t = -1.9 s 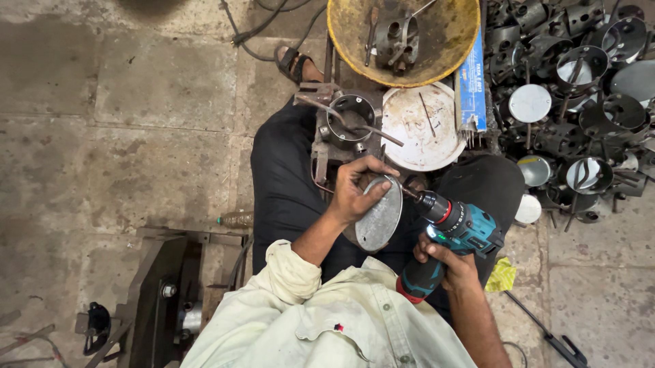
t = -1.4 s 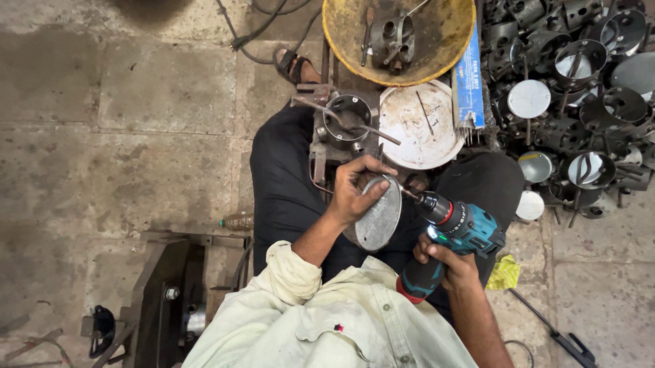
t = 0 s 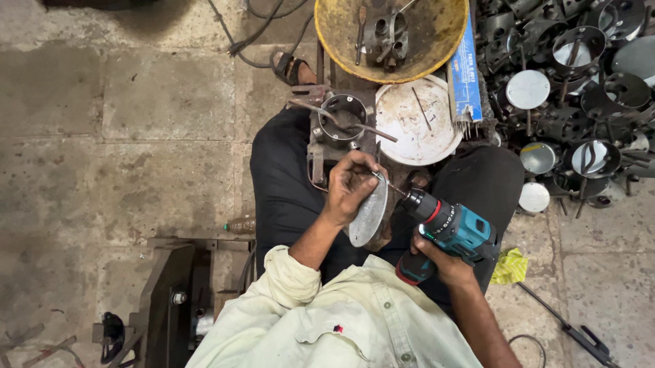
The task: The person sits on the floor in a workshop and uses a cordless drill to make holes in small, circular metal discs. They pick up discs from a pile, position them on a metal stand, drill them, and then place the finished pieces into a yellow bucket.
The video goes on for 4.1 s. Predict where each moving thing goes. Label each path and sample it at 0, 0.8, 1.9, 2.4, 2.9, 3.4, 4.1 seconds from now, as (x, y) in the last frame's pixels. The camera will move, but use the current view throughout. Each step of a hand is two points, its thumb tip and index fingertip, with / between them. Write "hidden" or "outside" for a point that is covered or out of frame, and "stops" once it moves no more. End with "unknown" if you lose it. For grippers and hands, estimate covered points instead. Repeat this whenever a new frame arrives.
teal cordless drill: (454, 233) (455, 232) (484, 152) (482, 153) (473, 150) stops
round silver metal disc: (368, 210) (372, 209) (409, 27) (405, 21) (327, 99) (339, 112) (335, 116)
left hand: (374, 181)/(371, 166) (378, 178)/(374, 166) outside outside (336, 121)/(332, 121) (357, 143)/(329, 91) (345, 148)/(327, 91)
right hand: (415, 240)/(419, 235) (418, 241)/(420, 228) (457, 151)/(457, 149) (457, 154)/(459, 147) (455, 152)/(454, 130) (453, 159)/(453, 132) (448, 158)/(450, 134)

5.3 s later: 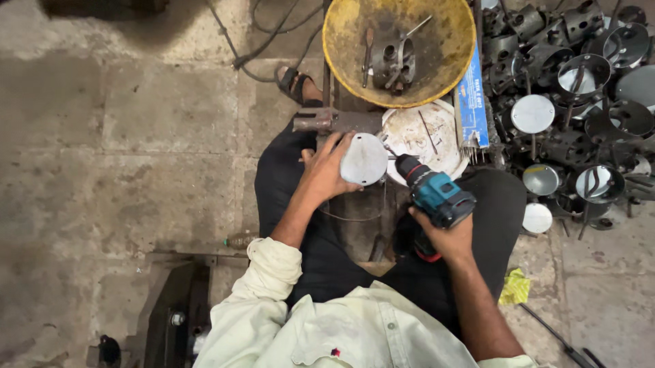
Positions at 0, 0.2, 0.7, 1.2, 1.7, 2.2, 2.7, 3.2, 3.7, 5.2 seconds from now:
teal cordless drill: (435, 196) (422, 197) (417, 189) (410, 181) (405, 154) (378, 101) (371, 104) (368, 100) (419, 96) (450, 247)
round silver metal disc: (363, 159) (363, 161) (362, 164) (361, 166) (361, 163) (359, 150) (358, 150) (357, 148) (355, 142) (366, 159)
perforated metal cylinder with cross rod: (362, 167) (362, 168) (361, 171) (361, 173) (361, 170) (359, 157) (359, 157) (358, 155) (356, 148) (365, 167)
left hand: (358, 192)/(351, 133) (358, 193)/(351, 136) (357, 196)/(357, 141) (357, 198)/(357, 142) (357, 196)/(354, 137) (351, 182)/(347, 125) (352, 180)/(348, 122) (351, 181)/(346, 123) (348, 177)/(342, 117) (391, 179)/(401, 175)
right hand: (412, 210)/(422, 199) (402, 213)/(414, 204) (404, 209)/(414, 194) (403, 201)/(413, 189) (418, 182)/(417, 167) (396, 130)/(390, 103) (397, 125)/(388, 104) (393, 123)/(389, 105) (414, 131)/(413, 91) (420, 264)/(419, 246)

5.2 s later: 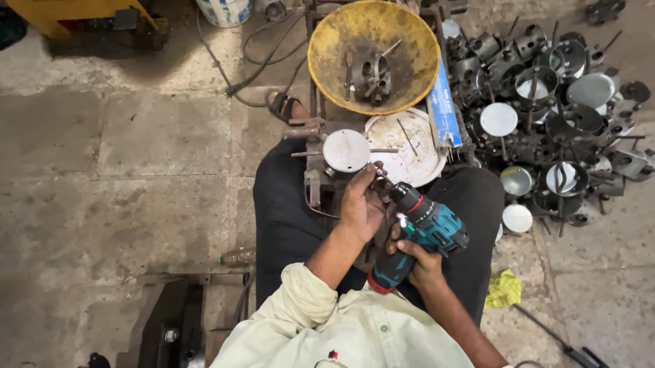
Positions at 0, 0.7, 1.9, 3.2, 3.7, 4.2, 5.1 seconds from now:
teal cordless drill: (426, 229) (435, 218) (419, 210) (377, 161) stops
round silver metal disc: (346, 150) (349, 156) (351, 162) stops
perforated metal cylinder with cross rod: (345, 157) (349, 163) (349, 169) stops
left hand: (369, 167)/(378, 164) (365, 177)/(348, 157) (352, 195)/(337, 153) (354, 191)/(342, 155) stops
right hand: (399, 245)/(398, 230) (411, 235)/(415, 222) (427, 223)/(416, 203) (401, 171)/(400, 160) stops

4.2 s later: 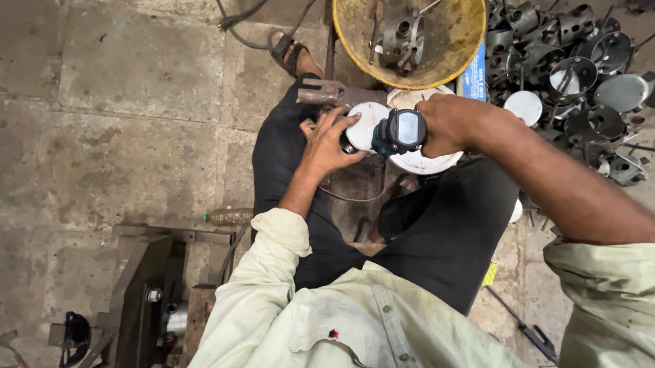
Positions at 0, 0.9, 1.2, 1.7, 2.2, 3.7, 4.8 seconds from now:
teal cordless drill: (401, 133) (402, 133) (395, 130) (397, 130) (394, 131) (398, 129) (469, 172)
left hand: (364, 156)/(358, 118) (364, 156)/(359, 118) (364, 156)/(358, 118) (365, 155)/(359, 116) (366, 157)/(358, 117) (363, 156)/(359, 116) (348, 106)/(345, 95)
right hand: (431, 149)/(429, 135) (433, 148)/(430, 133) (429, 147)/(424, 131) (431, 149)/(425, 130) (428, 147)/(423, 125) (428, 146)/(424, 125) (450, 182)/(446, 155)

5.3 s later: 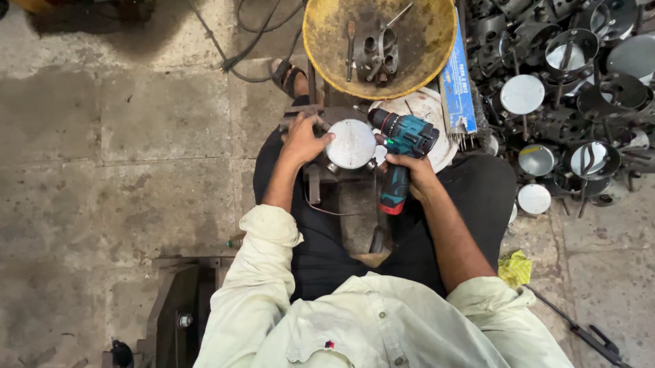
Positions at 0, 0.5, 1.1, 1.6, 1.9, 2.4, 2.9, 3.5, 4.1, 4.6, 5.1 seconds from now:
teal cordless drill: (405, 141) (401, 148) (382, 109) (365, 94) (363, 102) (368, 104) (367, 102) (443, 158) (453, 252) (451, 251) (450, 243)
round silver metal disc: (350, 144) (353, 143) (355, 144) (353, 143) (355, 140) (355, 143) (355, 144) (351, 137) (348, 128) (442, 68) hidden
perforated metal cylinder with cross rod: (350, 151) (352, 150) (355, 151) (355, 149) (357, 146) (357, 149) (357, 151) (352, 143) (349, 136) (441, 89) (505, 29)
left hand: (335, 138)/(322, 123) (360, 152)/(336, 120) (361, 154)/(341, 122) (362, 153)/(341, 120) (363, 151)/(340, 119) (363, 153)/(339, 120) (363, 155)/(339, 122) (360, 151)/(333, 109) (358, 150)/(332, 106) (450, 90)/(419, 40) (519, 44)/(515, 15)
right hand: (389, 157)/(387, 149) (392, 172)/(386, 153) (396, 138)/(395, 112) (390, 120)/(390, 108) (393, 114)/(394, 101) (397, 118)/(396, 95) (399, 118)/(396, 94) (478, 176)/(479, 168) (450, 270)/(452, 238) (447, 271)/(444, 255) (437, 265)/(441, 243)

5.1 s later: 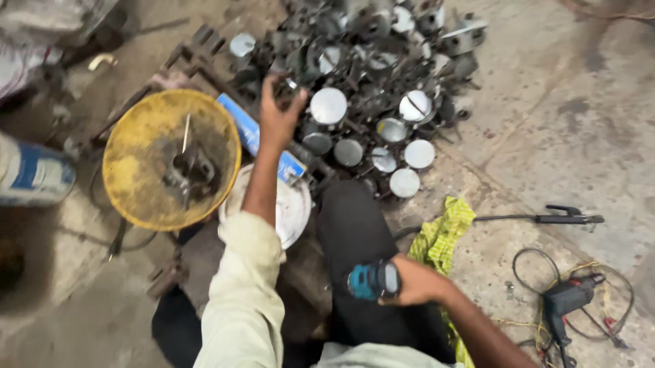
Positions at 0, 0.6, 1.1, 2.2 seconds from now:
teal cordless drill: (374, 281) (291, 249) (247, 142) (219, 155)
left hand: (303, 95)/(285, 77) (270, 302)/(260, 295) (269, 328)/(259, 319) (263, 309)/(252, 299)
right hand: (383, 304)/(375, 279) (313, 254)/(302, 239) (265, 137)/(252, 125) (285, 177)/(288, 167)

